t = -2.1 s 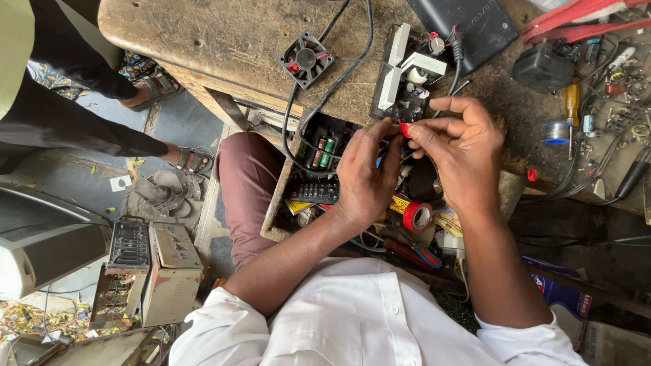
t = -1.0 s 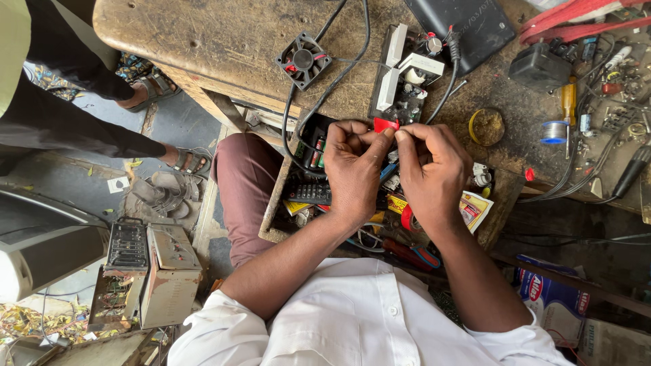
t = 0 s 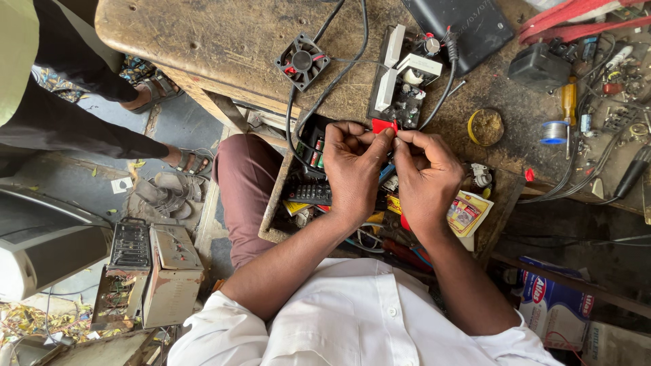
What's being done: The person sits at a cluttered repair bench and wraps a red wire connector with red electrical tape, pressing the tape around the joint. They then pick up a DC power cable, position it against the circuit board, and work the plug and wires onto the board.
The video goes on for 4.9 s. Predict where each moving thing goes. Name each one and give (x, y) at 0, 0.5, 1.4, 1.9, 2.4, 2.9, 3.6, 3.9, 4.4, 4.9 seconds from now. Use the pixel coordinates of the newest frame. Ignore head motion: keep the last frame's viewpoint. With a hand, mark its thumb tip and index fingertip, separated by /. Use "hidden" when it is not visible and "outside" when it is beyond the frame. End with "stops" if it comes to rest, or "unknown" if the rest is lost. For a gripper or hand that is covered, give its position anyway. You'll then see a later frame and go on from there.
left hand: (386, 133)/(364, 133) (388, 137)/(386, 129) (386, 127)/(391, 131) (382, 130)/(388, 133) (379, 128)/(388, 130) (386, 134)/(393, 130) (377, 133)/(382, 131) (382, 132)/(388, 132) stops
right hand: (399, 140)/(401, 134) (399, 141)/(401, 132) (395, 142)/(413, 139) (394, 140)/(408, 132) (395, 139)/(399, 129) (394, 139)/(412, 133) (389, 150)/(391, 119) (393, 148)/(400, 130) (402, 136)/(397, 121) (406, 140)/(414, 132)

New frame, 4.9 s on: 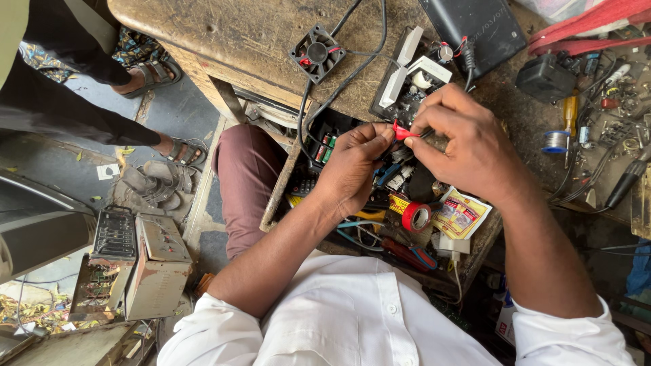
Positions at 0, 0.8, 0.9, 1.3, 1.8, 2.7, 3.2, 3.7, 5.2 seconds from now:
red electrical tape piece: (402, 132) (398, 129) (399, 131) (402, 125) (402, 130) (386, 118) (387, 123) (384, 120) (407, 131)
left hand: (390, 133)/(397, 136) (396, 139)/(400, 133) (394, 139)/(399, 134) (390, 139)/(391, 128) (396, 141)/(394, 123) (392, 133)/(395, 133) (389, 141)/(392, 139) (385, 135)/(390, 134) (392, 128)/(390, 130)
right hand: (413, 141)/(421, 133) (407, 134)/(410, 118) (408, 132)/(412, 115) (413, 120)/(423, 108) (411, 128)/(419, 115) (405, 123)/(410, 122) (399, 134)/(405, 133) (393, 138)/(400, 129) (410, 135)/(409, 124)

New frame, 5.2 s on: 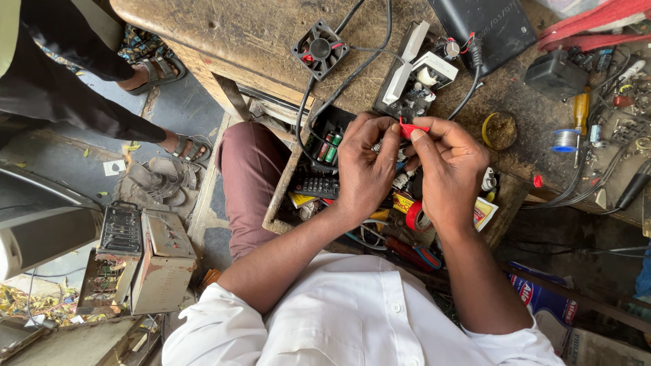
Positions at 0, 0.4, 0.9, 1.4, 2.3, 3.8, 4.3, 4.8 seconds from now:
left hand: (396, 126)/(395, 128) (391, 129)/(394, 129) (393, 128)/(398, 129) (394, 124)/(398, 129) (393, 126)/(382, 128) (394, 127)/(383, 124) (393, 121)/(377, 118) (404, 133)/(394, 125)
right hand: (415, 133)/(414, 122) (419, 131)/(421, 119) (414, 130)/(423, 112) (413, 131)/(426, 111) stops

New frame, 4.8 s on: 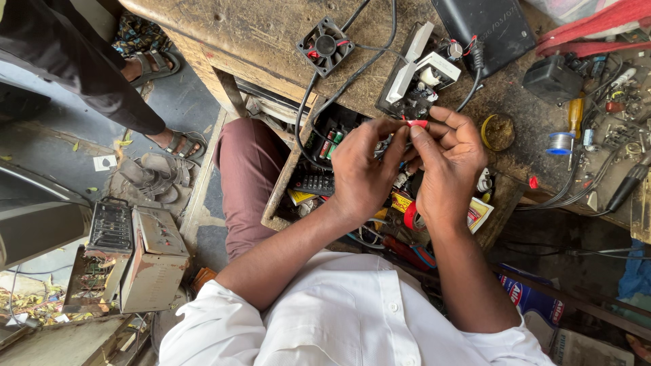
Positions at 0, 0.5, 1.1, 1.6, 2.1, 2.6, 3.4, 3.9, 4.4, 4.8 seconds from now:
red electrical tape piece: (416, 123) (418, 122) (415, 124) (412, 122) (411, 124) (411, 128) (398, 123) (394, 123) (394, 126) (390, 121)
left hand: (404, 133)/(394, 124) (403, 126)/(383, 114) (402, 124)/(383, 119) (402, 125)/(379, 125) (401, 129)/(380, 130) (402, 138)/(394, 131) (392, 128)/(374, 137) (392, 132)/(373, 137) (402, 145)/(398, 130) (398, 136)/(392, 125)
right hand: (416, 130)/(431, 111) (420, 129)/(434, 110) (419, 130)/(434, 109) (412, 125)/(431, 99) (415, 127)/(434, 110) (421, 123)/(435, 114) (409, 126)/(427, 115) (410, 133)/(426, 120) (392, 150)/(402, 141) (387, 151)/(400, 142)

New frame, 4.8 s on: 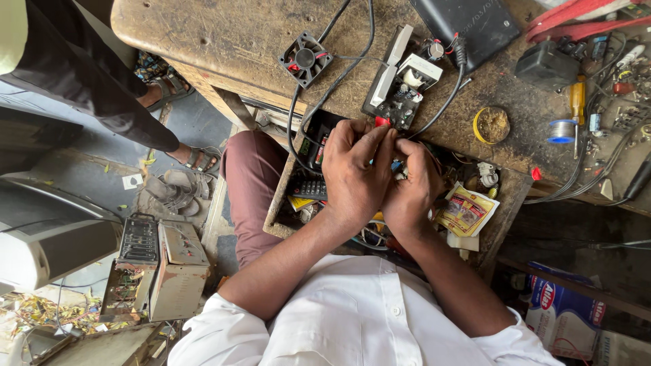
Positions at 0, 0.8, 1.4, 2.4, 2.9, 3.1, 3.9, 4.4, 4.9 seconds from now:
left hand: (392, 136)/(385, 126) (384, 128)/(388, 134) (382, 131)/(388, 137) (376, 128)/(359, 128) (376, 128)/(365, 131) (379, 127)/(366, 130) (386, 132)/(384, 128) (388, 129)/(385, 128) (377, 124)/(385, 136)
right hand: (384, 152)/(395, 142) (380, 151)/(395, 148) (387, 150)/(399, 141) (388, 146)/(399, 142) (390, 142)/(396, 119) (393, 140)/(390, 121) (399, 119)/(398, 115) (399, 117)/(387, 110) (402, 122)/(388, 119)

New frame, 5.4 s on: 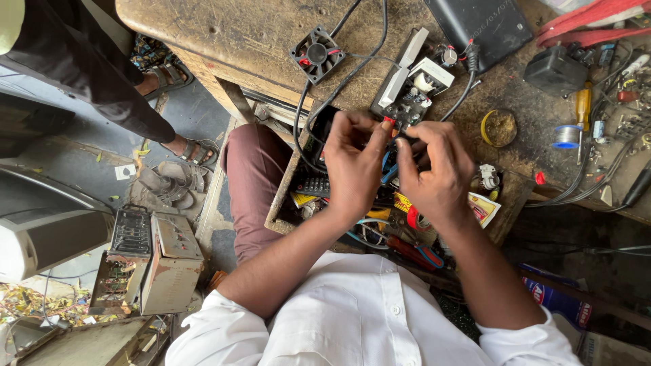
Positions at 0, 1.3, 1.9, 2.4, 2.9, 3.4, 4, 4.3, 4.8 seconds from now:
circuit board with heat sinks: (412, 78) (405, 85) (409, 85) (405, 87) (406, 88) (408, 89) (405, 86) stops
left hand: (386, 121)/(374, 125) (382, 124)/(383, 141) (383, 124)/(382, 137) (385, 136)/(374, 135) (376, 131)/(378, 118) (384, 144)/(388, 120) (374, 150)/(381, 124) (373, 143)/(378, 121) (368, 133)/(366, 116)
right hand: (402, 139)/(415, 129) (377, 163)/(399, 151) (381, 163)/(400, 152) (370, 173)/(391, 156) (376, 171)/(402, 147) (386, 167)/(410, 142) (382, 167)/(401, 144) stops

